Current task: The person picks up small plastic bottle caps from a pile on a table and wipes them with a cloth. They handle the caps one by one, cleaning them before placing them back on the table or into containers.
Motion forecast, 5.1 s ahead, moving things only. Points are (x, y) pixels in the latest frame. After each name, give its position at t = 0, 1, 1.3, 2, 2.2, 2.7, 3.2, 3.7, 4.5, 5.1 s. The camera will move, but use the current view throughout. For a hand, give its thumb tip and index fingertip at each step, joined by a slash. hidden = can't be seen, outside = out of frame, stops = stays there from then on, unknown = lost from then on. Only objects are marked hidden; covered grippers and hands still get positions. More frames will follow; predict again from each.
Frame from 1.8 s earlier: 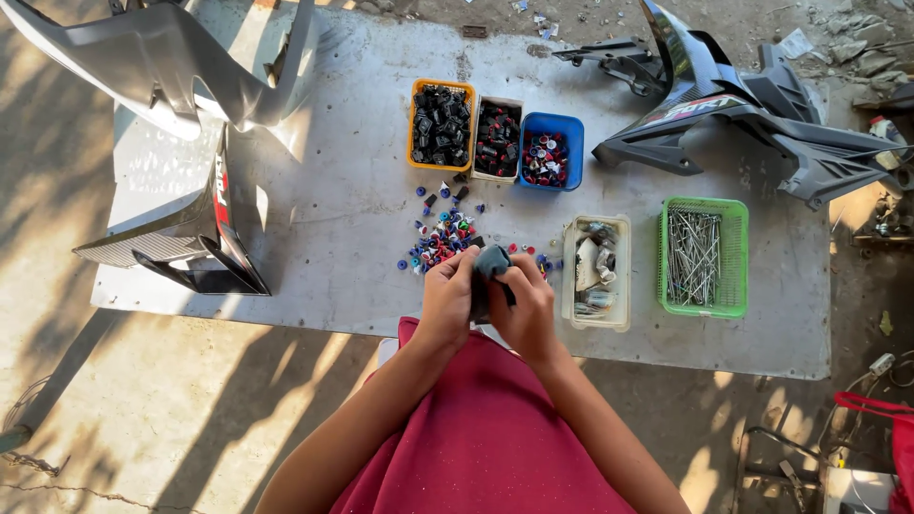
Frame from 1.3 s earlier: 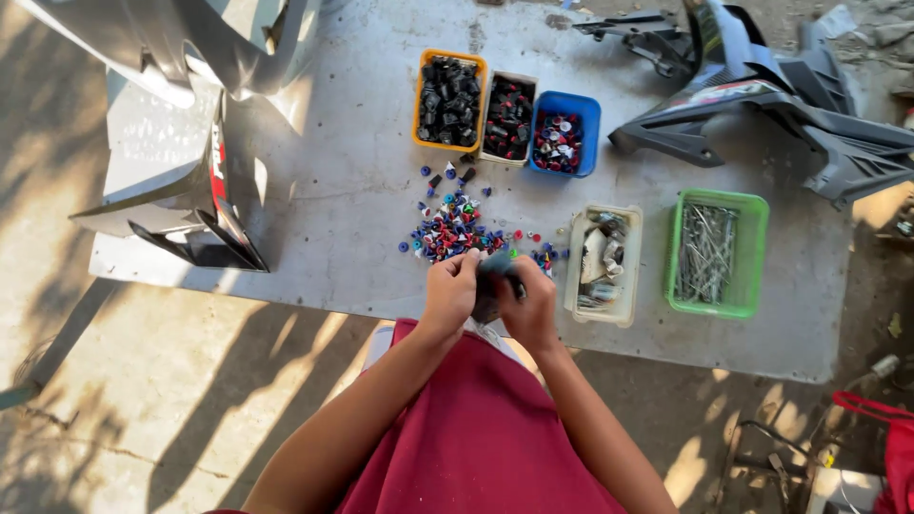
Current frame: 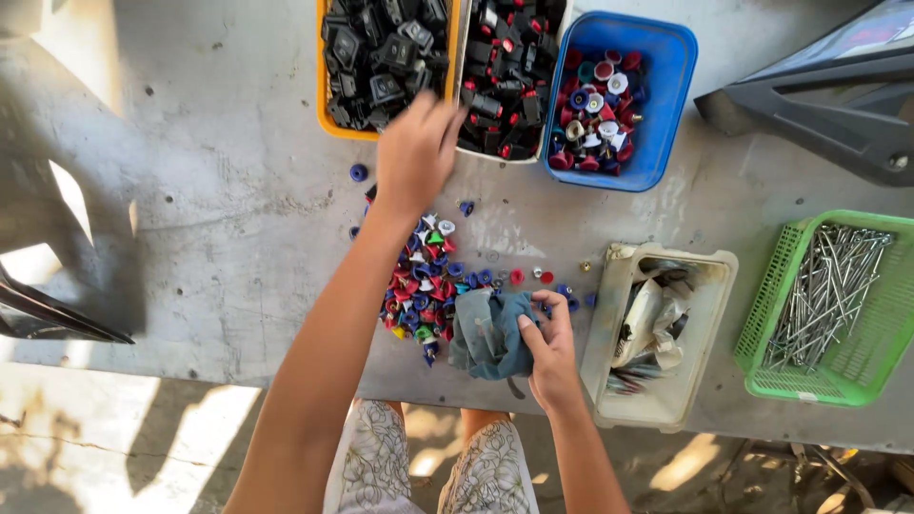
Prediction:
grey-blue cloth: (491, 334) outside outside outside outside outside outside outside (244, 221) (263, 166)
left hand: (459, 114)/(452, 120) outside outside outside outside outside outside outside (177, 64)/(193, 49) outside
right hand: (522, 323)/(532, 298) outside outside unknown

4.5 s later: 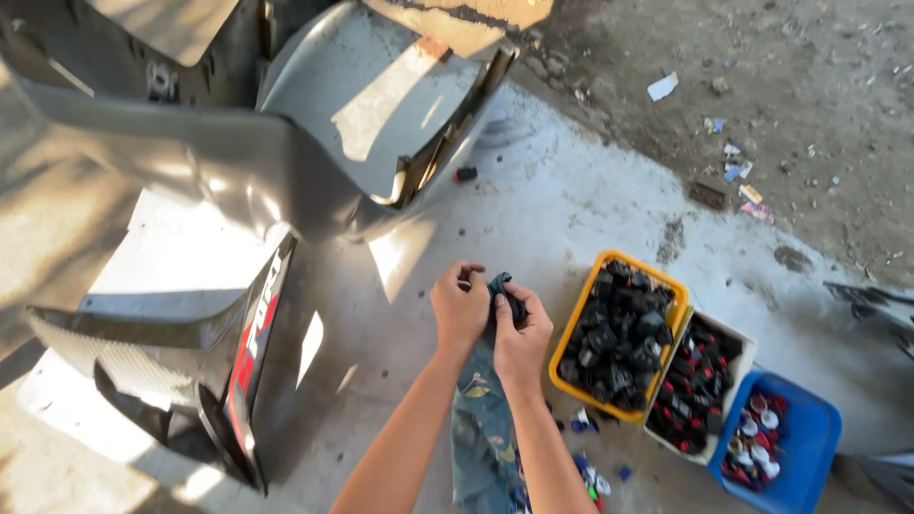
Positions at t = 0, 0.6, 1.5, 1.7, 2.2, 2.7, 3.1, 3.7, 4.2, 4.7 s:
grey-blue cloth: (481, 407) (478, 355) outside outside outside outside outside outside outside outside
black switch piece with red tip: (466, 174) hidden hidden outside hidden hidden hidden outside (689, 360) hidden
left hand: (470, 279)/(484, 273) (460, 189)/(464, 183) outside outside outside outside outside outside (682, 362)/(670, 357) (586, 486)/(592, 460)
right hand: (501, 299)/(501, 289) (501, 277)/(508, 261) outside outside outside outside outside outside outside outside

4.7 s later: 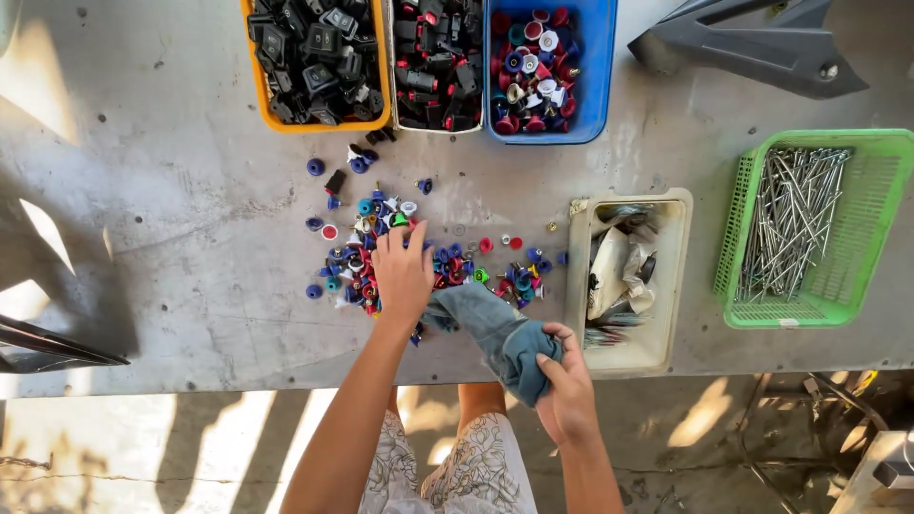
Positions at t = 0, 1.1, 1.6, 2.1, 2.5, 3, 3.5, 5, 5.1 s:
grey-blue cloth: (503, 337) (491, 349) (469, 354) (413, 373) (411, 376) (416, 358) (416, 430) outside outside
black plastic switch piece: hidden hidden (418, 321) (384, 357) (385, 367) (387, 384) (390, 408) hidden hidden
left hand: (429, 251)/(423, 224) (434, 317)/(433, 299) (422, 331)/(422, 310) (396, 369)/(385, 343) (394, 353)/(386, 328) (404, 339)/(394, 308) (405, 424)/(393, 387) outside outside
right hand: (539, 361)/(545, 327) (491, 361)/(493, 343) (473, 352)/(472, 325) (422, 348)/(419, 340) (419, 346)/(419, 339) (431, 336)/(433, 338) (427, 418)/(425, 430) outside outside

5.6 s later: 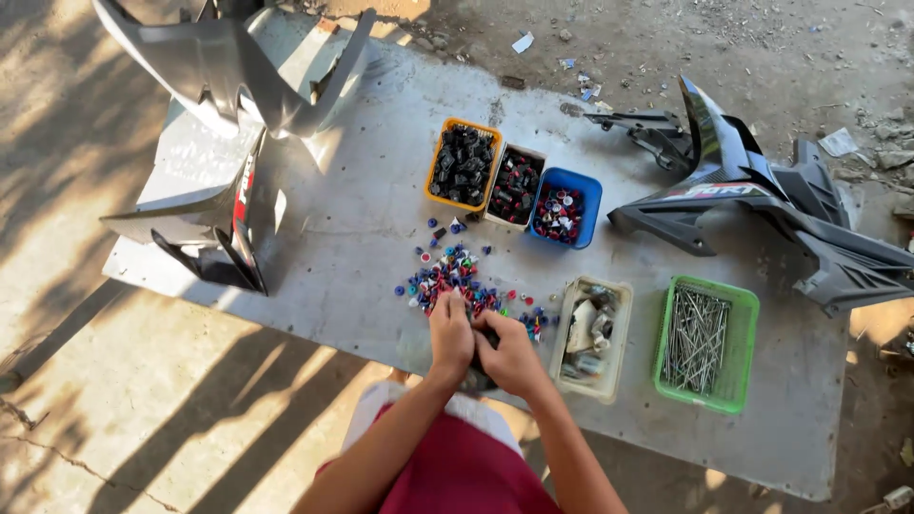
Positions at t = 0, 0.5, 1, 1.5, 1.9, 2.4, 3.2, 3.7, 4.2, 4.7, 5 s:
grey-blue cloth: (481, 357) (496, 330) (493, 300) (489, 296) (484, 284) (484, 315) (492, 326) (530, 323) (497, 294) (496, 281) (531, 258)
black switch piece with red tip: (438, 233) (438, 233) (438, 233) (438, 233) (456, 232) (468, 253) (495, 304) hidden hidden hidden hidden
left hand: (454, 292)/(466, 308) (463, 166)/(453, 159) (496, 138)/(496, 137) (455, 236)/(448, 230) (468, 231)/(467, 229) (478, 328)/(485, 310) (493, 289)/(500, 287) (494, 298)/(498, 287) (481, 281)/(488, 281) (488, 247)/(501, 249) (513, 240)/(525, 245)
right hand: (470, 332)/(467, 336) (517, 293)/(511, 296) (510, 290)/(507, 288) (505, 280)/(513, 273) (499, 281)/(502, 269) (485, 331)/(485, 324) (514, 299)/(520, 292) (532, 318)/(535, 291) (508, 294)/(509, 288) (507, 267)/(508, 256) (519, 269)/(522, 268)

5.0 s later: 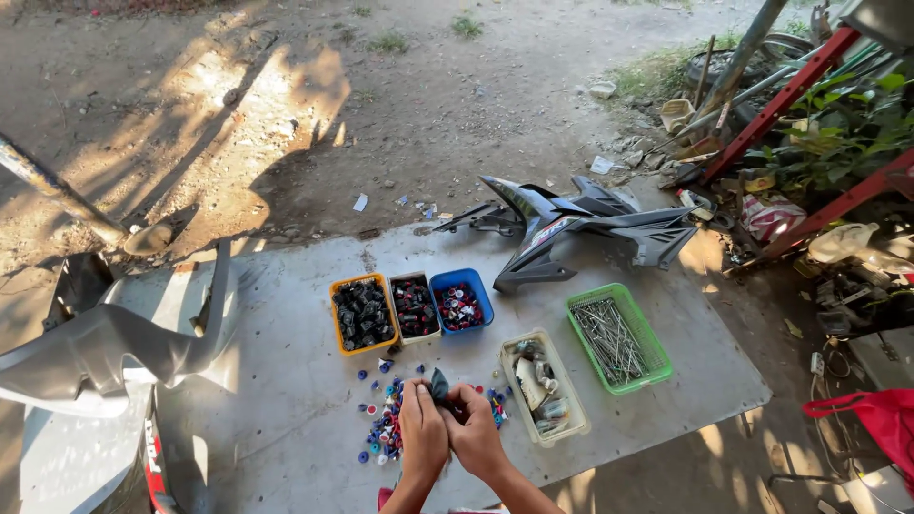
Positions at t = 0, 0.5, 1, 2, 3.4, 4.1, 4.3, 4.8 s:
grey-blue cloth: (443, 397) (466, 415) (465, 404) (489, 411) (455, 425) (445, 384) (451, 388) (461, 442)
small blue cap: hidden hidden hidden hidden hidden (433, 363) (437, 377) (453, 405)
left hand: (421, 390)/(434, 388) (433, 377)/(457, 370) (432, 373)/(456, 363) (446, 370)/(461, 415) unknown
right hand: (438, 411)/(439, 410) (453, 400)/(450, 397) (462, 399)/(462, 395) (483, 382)/(479, 379) (483, 407)/(474, 404) (457, 373)/(454, 363) (454, 396)/(450, 388) (472, 425)/(466, 418)

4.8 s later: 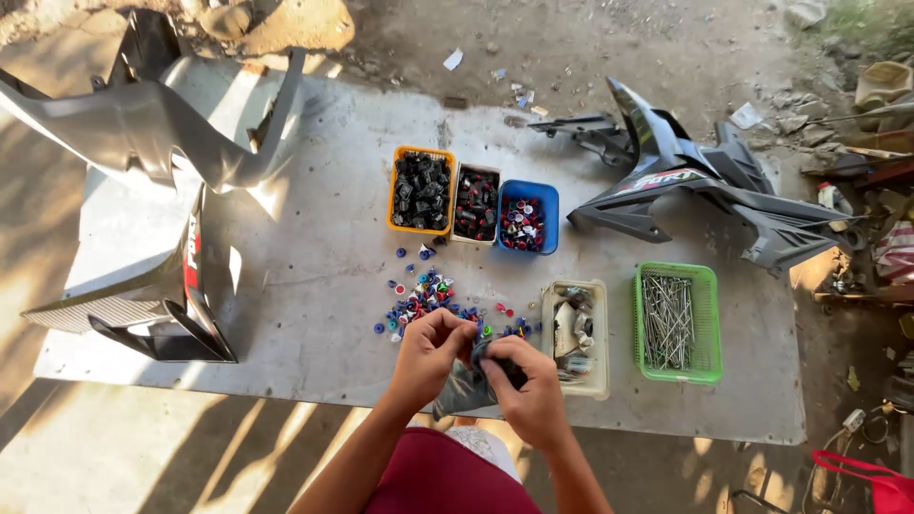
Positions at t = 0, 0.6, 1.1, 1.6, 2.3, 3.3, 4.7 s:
grey-blue cloth: (471, 377) (507, 361) (516, 365) (501, 376) (515, 386) (487, 356) (476, 384)
small blue cap: (476, 333) (493, 321) (508, 311) (501, 307) hidden (503, 241) hidden
left hand: (470, 327)/(470, 334) (502, 311)/(496, 320) (500, 321)/(509, 298) (503, 322)/(501, 292) (511, 369)/(527, 350) (509, 246)/(502, 237) (464, 379)/(470, 376)
right hand: (489, 364)/(486, 355) (501, 339)/(508, 327) (515, 324)/(525, 336) (509, 322)/(498, 328) (518, 336)/(505, 345) (494, 335)/(489, 329) (482, 381)/(476, 379)

